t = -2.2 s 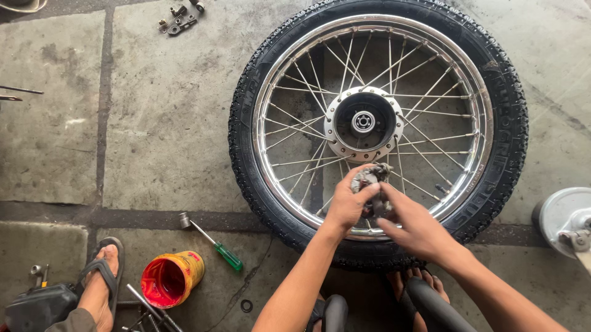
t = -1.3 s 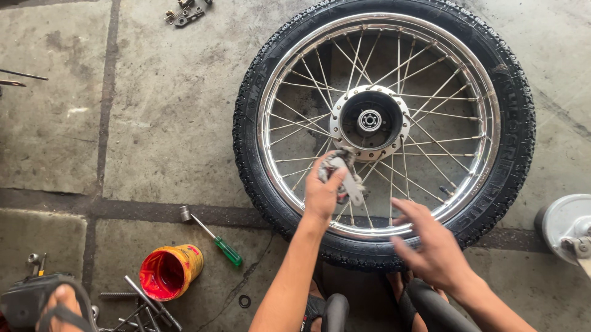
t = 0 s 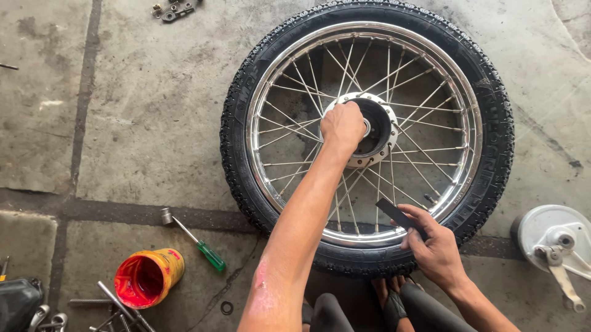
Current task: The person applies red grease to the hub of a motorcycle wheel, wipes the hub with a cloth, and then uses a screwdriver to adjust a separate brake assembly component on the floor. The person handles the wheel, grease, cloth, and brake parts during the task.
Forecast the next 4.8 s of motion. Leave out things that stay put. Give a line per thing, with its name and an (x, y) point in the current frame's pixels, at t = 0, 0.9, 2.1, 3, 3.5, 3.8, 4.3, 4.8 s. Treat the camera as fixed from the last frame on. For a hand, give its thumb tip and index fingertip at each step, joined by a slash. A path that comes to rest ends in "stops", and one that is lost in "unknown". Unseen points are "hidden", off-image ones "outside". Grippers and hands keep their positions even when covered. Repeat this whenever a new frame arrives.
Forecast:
dirty cloth rag: hidden hidden (351, 128) (330, 192) (337, 160) (338, 155) stops
gray sandpaper strip: (398, 216) (404, 211) (399, 133) (390, 138) (364, 123) (349, 136) (379, 121) (384, 129)
left hand: (354, 119)/(351, 118) (357, 124)/(350, 123) (344, 110)/(352, 111) (338, 192)/(333, 184) (343, 165)/(334, 150) (342, 160)/(334, 138) stops
right hand: (410, 232)/(401, 206) (418, 228)/(409, 200) (393, 141)/(397, 137) (396, 146)/(395, 132) (376, 130)/(372, 123) (359, 131)/(348, 127) (388, 130)/(374, 114) (387, 137)/(374, 123)

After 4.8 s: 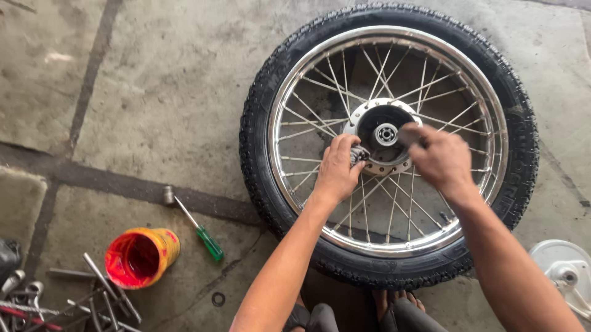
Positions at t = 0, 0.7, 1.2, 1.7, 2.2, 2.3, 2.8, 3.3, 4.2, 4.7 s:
dirty cloth rag: (358, 155) (361, 155) (362, 156) (361, 154) (361, 153) (360, 153) (359, 153) (362, 153) (356, 141) (355, 142)
gray sandpaper strip: (410, 136) (403, 128) (403, 130) (403, 131) (404, 133) (403, 132) (397, 125) (395, 125) (392, 134) (409, 132)
left hand: (363, 164)/(358, 139) (364, 167)/(359, 139) (365, 167)/(360, 139) (365, 166)/(360, 139) (363, 164)/(356, 137) (363, 164)/(357, 138) (363, 163)/(358, 136) (365, 163)/(358, 136) (362, 151)/(351, 128) (359, 150)/(349, 129)
right hand: (413, 144)/(400, 129) (409, 135)/(391, 122) (407, 132)/(386, 124) (412, 135)/(400, 121) (407, 143)/(399, 122) (413, 139)/(405, 117) (403, 133)/(397, 112) (400, 132)/(397, 113) (405, 143)/(388, 126) (419, 139)/(400, 119)

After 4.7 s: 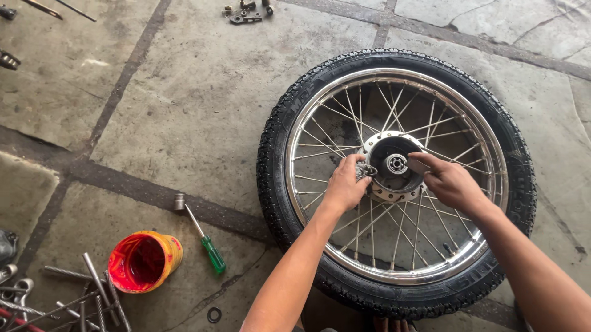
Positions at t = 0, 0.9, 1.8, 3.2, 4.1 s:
spoked motorcycle wheel: (396, 175) (396, 175) (396, 175) (396, 175) (377, 165)
dirty cloth rag: (365, 171) (369, 169) (405, 149) (417, 178) (293, 251)
gray sandpaper strip: (417, 167) (411, 174) (461, 212) (489, 300) (482, 308)
left hand: (368, 179)/(360, 158) (373, 177)/(362, 156) (402, 163)/(411, 149) (386, 198)/(387, 182) (171, 251)/(99, 246)
right hand: (426, 174)/(410, 153) (418, 183)/(412, 160) (462, 225)/(460, 209) (481, 298)/(499, 281) (466, 249)/(471, 247)

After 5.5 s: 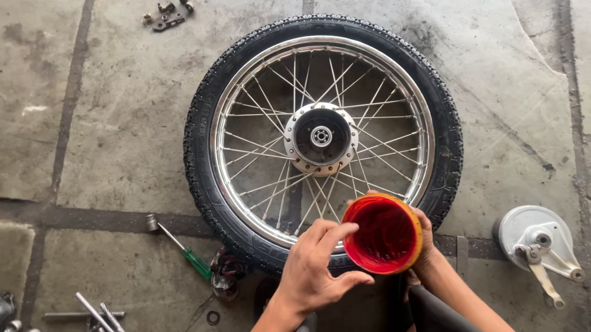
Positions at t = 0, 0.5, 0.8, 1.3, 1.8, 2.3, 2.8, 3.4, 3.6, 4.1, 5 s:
yellow tub of red grease: (383, 232) (378, 226) (373, 214) (364, 185) (362, 176) (381, 161) (379, 155) (404, 168) (399, 171) (397, 173) (395, 174)
left hand: (374, 284)/(354, 225) (368, 290)/(321, 196) (390, 255)/(362, 189) (366, 235)/(353, 200) (367, 208)/(383, 201) (333, 163)/(353, 152) (353, 172)/(367, 173) (305, 136)/(326, 142) (310, 134)/(327, 138) (296, 131)/(324, 137) (308, 130)/(329, 142)
right hand: (408, 203)/(369, 192) (416, 192)/(363, 172) (418, 184)/(365, 157) (390, 150)/(367, 144) (387, 143)/(366, 139) (408, 142)/(382, 135) (409, 141)/(385, 134) (431, 154)/(408, 142) (425, 156)/(404, 144) (423, 157)/(403, 148) (420, 159)/(399, 149)

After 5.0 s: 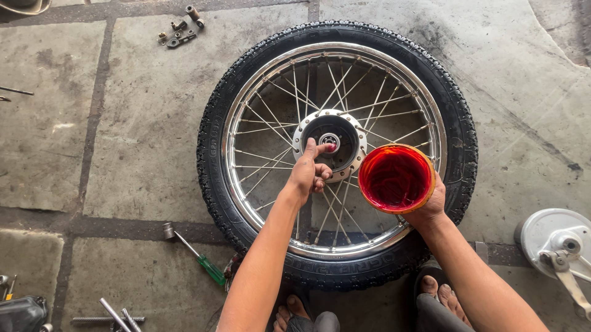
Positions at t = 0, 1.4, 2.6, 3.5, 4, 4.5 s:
yellow tub of red grease: (397, 179) (396, 180) (395, 182) (393, 182) (349, 197) (130, 285)
left hand: (309, 137)/(332, 147) (338, 158)/(334, 139) (333, 163)/(336, 148) (311, 150)/(322, 127) (376, 225)/(318, 148) (149, 284)/(53, 286)
right hand: (424, 162)/(402, 153) (425, 163)/(404, 153) (423, 165)/(402, 155) (420, 169)/(402, 157) (369, 175)/(344, 168) (403, 171)/(394, 139)

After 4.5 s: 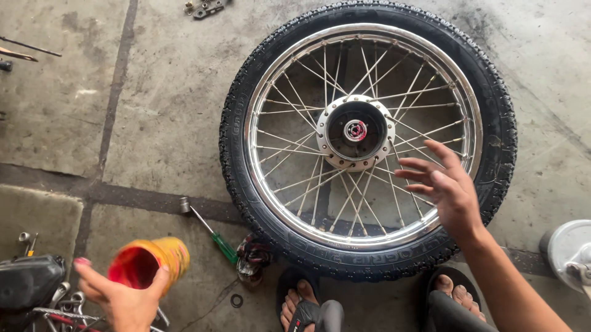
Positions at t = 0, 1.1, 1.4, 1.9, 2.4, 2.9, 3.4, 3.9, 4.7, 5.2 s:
yellow tub of red grease: (150, 266) (174, 282) stops
left hand: (167, 266)/(79, 260) (358, 156)/(351, 130) (366, 167)/(351, 131) (369, 174)/(348, 135) (364, 152)/(349, 132) (370, 157)/(362, 138) (337, 149)/(353, 142) (355, 161)/(349, 142) (367, 166)/(362, 141) (365, 148)/(367, 139)
right hand: (435, 175)/(427, 140) (400, 209)/(406, 178) (401, 207)/(407, 176) (402, 208)/(403, 178) (402, 209)/(402, 178) (402, 210)/(400, 179) stops

